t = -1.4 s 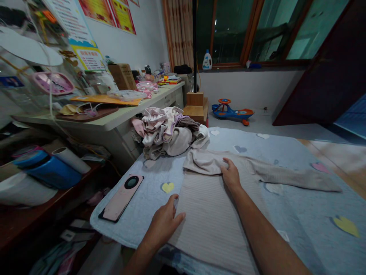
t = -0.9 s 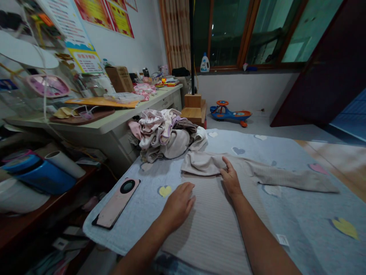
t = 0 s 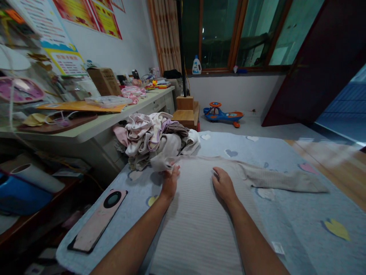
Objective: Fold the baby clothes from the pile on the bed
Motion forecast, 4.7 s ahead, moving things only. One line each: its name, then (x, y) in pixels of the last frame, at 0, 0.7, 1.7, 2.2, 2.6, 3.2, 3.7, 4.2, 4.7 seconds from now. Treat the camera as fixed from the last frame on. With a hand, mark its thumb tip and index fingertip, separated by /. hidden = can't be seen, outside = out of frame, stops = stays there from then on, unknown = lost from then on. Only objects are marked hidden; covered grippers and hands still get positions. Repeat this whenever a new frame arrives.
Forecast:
light gray ribbed long-sleeve baby shirt: (200, 202) (199, 204) (197, 203) (205, 200) (208, 198) (208, 199) (208, 199) (209, 202) (206, 204)
right hand: (213, 176)/(212, 169) (210, 179)/(211, 169) (210, 176)/(211, 169) (211, 168)/(215, 160) (218, 167)/(222, 159) (218, 168)/(222, 161) (218, 168)/(220, 162) stops

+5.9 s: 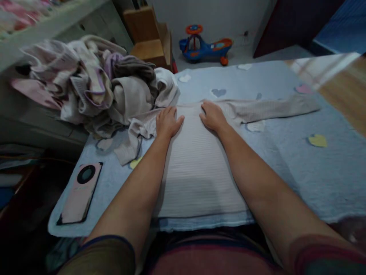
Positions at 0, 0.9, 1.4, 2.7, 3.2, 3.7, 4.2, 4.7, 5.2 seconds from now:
light gray ribbed long-sleeve baby shirt: (196, 151) (196, 160) (195, 159) (196, 159) (196, 161) stops
left hand: (182, 126)/(177, 118) (182, 125)/(177, 118) (183, 125)/(176, 117) (181, 125)/(175, 117) (181, 125)/(175, 118) (179, 142)/(178, 133) (178, 152)/(179, 142) (183, 168)/(179, 151) (174, 174)/(172, 158)
right hand: (200, 123)/(200, 117) (201, 123)/(200, 115) (201, 123)/(202, 112) (203, 122)/(203, 115) (207, 130)/(211, 119) (214, 128)/(218, 120) (214, 134)/(211, 125) (205, 152)/(209, 138) (222, 151)/(227, 137)

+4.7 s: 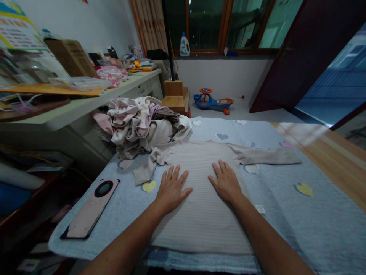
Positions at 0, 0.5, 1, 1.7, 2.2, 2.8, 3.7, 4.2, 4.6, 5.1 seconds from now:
left hand: (190, 188)/(188, 172) (182, 192)/(182, 178) (194, 208)/(195, 187) (199, 213)/(199, 194) (189, 223)/(191, 199) (188, 212)/(190, 194) (190, 174)/(188, 170) (194, 152)/(192, 145) (191, 152)/(188, 145) (158, 162)/(154, 154)
right hand: (210, 176)/(214, 164) (225, 178)/(229, 166) (223, 191)/(225, 178) (220, 194)/(220, 182) (225, 212)/(221, 197) (219, 204)/(216, 191) (208, 157)/(208, 153) (208, 153)/(211, 146) (209, 153)/(213, 145) (212, 153)/(212, 147)

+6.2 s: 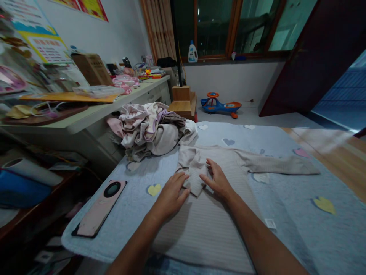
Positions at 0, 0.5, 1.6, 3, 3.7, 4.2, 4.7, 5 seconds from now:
light gray ribbed long-sleeve baby shirt: (209, 199) (210, 209) (219, 195) (222, 195) (222, 195) (225, 198) stops
left hand: (188, 190)/(190, 178) (170, 204)/(169, 191) (198, 233)/(211, 208) (199, 157)/(197, 149) (201, 160)/(200, 153) (198, 168)/(198, 160) (198, 169)/(197, 161) (198, 177)/(197, 165)
right hand: (201, 175)/(204, 159) (189, 201)/(192, 182) (241, 155)/(244, 153) (260, 158)/(262, 159) (259, 161)/(270, 152) (199, 196)/(199, 179) (197, 219)/(195, 195) (194, 248)/(189, 232)

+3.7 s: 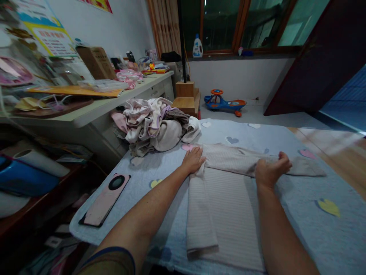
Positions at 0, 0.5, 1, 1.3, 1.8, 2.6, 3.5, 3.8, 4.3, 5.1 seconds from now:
left hand: (204, 157)/(203, 150) (201, 165)/(200, 157) (201, 166)/(200, 158) (201, 174)/(200, 162) (199, 189)/(201, 176) (202, 219)/(205, 207) (206, 157)/(205, 149) (211, 162)/(208, 152) (211, 163)/(208, 151) (205, 155)/(206, 150)
right hand: (263, 160)/(275, 151) (201, 192)/(202, 176) (199, 215)/(197, 191) (196, 242)/(191, 227) (197, 256)/(191, 234) (197, 177)/(199, 163) (217, 165)/(222, 157) (242, 158)/(244, 152) (256, 161)/(261, 160) (226, 195)/(222, 187)

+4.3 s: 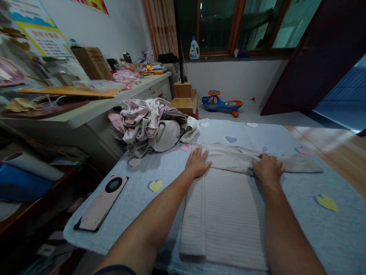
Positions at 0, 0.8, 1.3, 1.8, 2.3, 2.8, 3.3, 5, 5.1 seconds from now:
left hand: (211, 163)/(207, 151) (204, 155)/(205, 150) (202, 156)/(205, 149) (202, 149)/(201, 151) (199, 150)/(199, 150) (196, 149)/(197, 144) (208, 157)/(205, 150) (198, 151)/(203, 146) (199, 151)/(203, 146)
right hand: (255, 159)/(260, 158) (226, 194)/(222, 186) (219, 205)/(210, 201) (205, 220)/(198, 220) (202, 226)/(197, 229) (195, 232)/(194, 229) (202, 226)/(196, 229) (216, 204)/(213, 190) (216, 206)/(213, 193)

